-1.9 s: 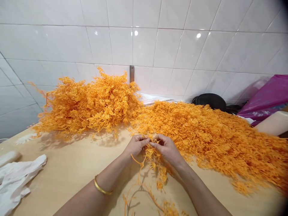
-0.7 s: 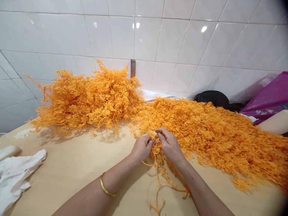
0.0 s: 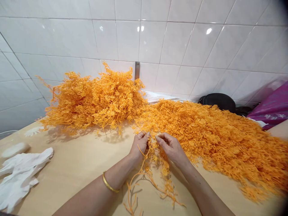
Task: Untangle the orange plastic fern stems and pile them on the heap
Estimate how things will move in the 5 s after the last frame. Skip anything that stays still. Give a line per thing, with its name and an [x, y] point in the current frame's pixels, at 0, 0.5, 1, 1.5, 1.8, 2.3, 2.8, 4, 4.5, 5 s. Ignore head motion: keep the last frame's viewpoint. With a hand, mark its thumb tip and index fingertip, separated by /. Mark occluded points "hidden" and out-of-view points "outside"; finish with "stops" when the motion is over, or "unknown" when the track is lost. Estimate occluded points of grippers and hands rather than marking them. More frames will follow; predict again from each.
orange plastic fern stem: [149, 168] [152, 170] [159, 168] [154, 165] [150, 165] [153, 166] [143, 152] [113, 153] [135, 153] [146, 161]
left hand: [153, 132]/[149, 138] [155, 134]/[151, 142] [161, 141]/[157, 139] [161, 138]/[162, 139] [157, 134]/[159, 138] [160, 131]/[160, 131] [150, 123]/[154, 129] [114, 123]/[114, 126] [136, 124]/[137, 129] [150, 133]/[149, 133]
right hand: [157, 139]/[156, 142] [154, 142]/[156, 147] [163, 135]/[163, 140] [168, 132]/[167, 137] [161, 138]/[159, 143] [166, 130]/[166, 135] [205, 122]/[205, 126] [162, 151]/[159, 137] [171, 176]/[164, 162] [164, 141]/[159, 141]

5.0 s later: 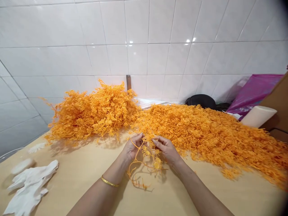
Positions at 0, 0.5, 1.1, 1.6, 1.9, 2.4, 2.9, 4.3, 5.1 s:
orange plastic fern stem: [141, 159] [139, 162] [138, 170] [140, 166] [136, 165] [132, 168] [137, 169] [133, 167] [113, 160]
left hand: [143, 135]/[143, 136] [145, 139]/[144, 139] [152, 144]/[147, 145] [149, 137]/[149, 140] [145, 137]/[144, 136] [142, 135]/[142, 139] [145, 136]/[144, 139] [139, 128]/[139, 136] [125, 125]/[123, 126]
right hand: [154, 140]/[151, 141] [155, 142]/[153, 137] [159, 138]/[156, 138] [157, 138]/[154, 137] [162, 136]/[158, 135] [179, 177]/[175, 157] [154, 142]/[153, 139] [180, 129]/[176, 126] [135, 141]/[134, 137]

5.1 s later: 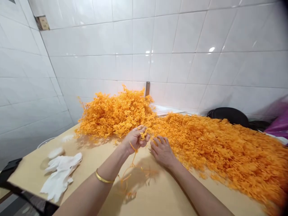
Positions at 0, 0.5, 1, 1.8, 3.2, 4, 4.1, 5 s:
orange plastic fern stem: [135, 164] [164, 175] [171, 180] [165, 177] [160, 179] [156, 179] [156, 179] [158, 180]
left hand: [147, 129]/[145, 130] [175, 140]/[170, 142] [175, 146]/[171, 143] [169, 142]/[165, 145] [168, 140]/[171, 145] [172, 147]/[170, 145] [172, 147]/[170, 144] [171, 145]/[168, 146]
right hand: [153, 147]/[151, 143] [174, 142]/[171, 143] [195, 135]/[193, 145] [167, 146]/[169, 154] [174, 144]/[177, 153] [175, 144]/[175, 151] [177, 143]/[176, 149] [172, 144]/[174, 148]

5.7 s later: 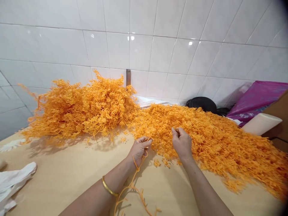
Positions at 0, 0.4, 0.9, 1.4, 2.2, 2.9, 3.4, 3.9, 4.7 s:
orange plastic fern stem: [134, 181] [132, 184] [132, 187] [129, 188] [128, 194] [120, 206] outside hidden hidden
left hand: [153, 141]/[150, 141] [157, 142]/[155, 148] [160, 146]/[157, 153] [162, 149]/[158, 156] [159, 151]/[156, 157] [149, 140]/[150, 146] outside [146, 213]/[146, 197] [162, 151]/[149, 125]
right hand: [174, 129]/[174, 135] [169, 130]/[168, 128] [166, 131]/[168, 140] [168, 130]/[166, 134] [208, 131]/[201, 138] [139, 215]/outside outside unknown

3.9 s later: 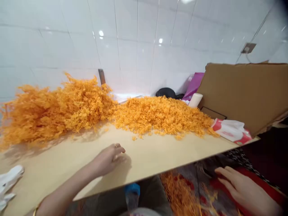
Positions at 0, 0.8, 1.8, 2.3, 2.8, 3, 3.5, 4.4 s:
left hand: [125, 158]/[126, 155] [138, 129]/[126, 115] [137, 122]/[135, 111] [88, 103]/[92, 107] [60, 100]/[64, 94] [74, 111]/[63, 97] [79, 119]/[65, 105] [28, 92]/[33, 94]

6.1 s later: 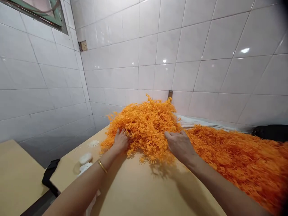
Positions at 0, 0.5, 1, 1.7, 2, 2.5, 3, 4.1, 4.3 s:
orange plastic fern stem: [158, 146] [167, 164] [172, 155] [192, 169] [211, 206] [191, 194] [185, 181] [221, 211] [202, 201]
left hand: [132, 139]/[131, 134] [131, 142]/[133, 138] [136, 146]/[138, 141] [135, 143]/[136, 141] [134, 144]/[135, 139] [148, 156]/[143, 158] [170, 172]/[165, 166] [146, 148]/[146, 138] [165, 157]/[158, 150]
right hand: [171, 139]/[166, 139] [189, 166]/[191, 174] [189, 151]/[192, 157] [225, 186]/[219, 182] outside outside outside [208, 172]/[202, 162] [204, 183]/[202, 155]

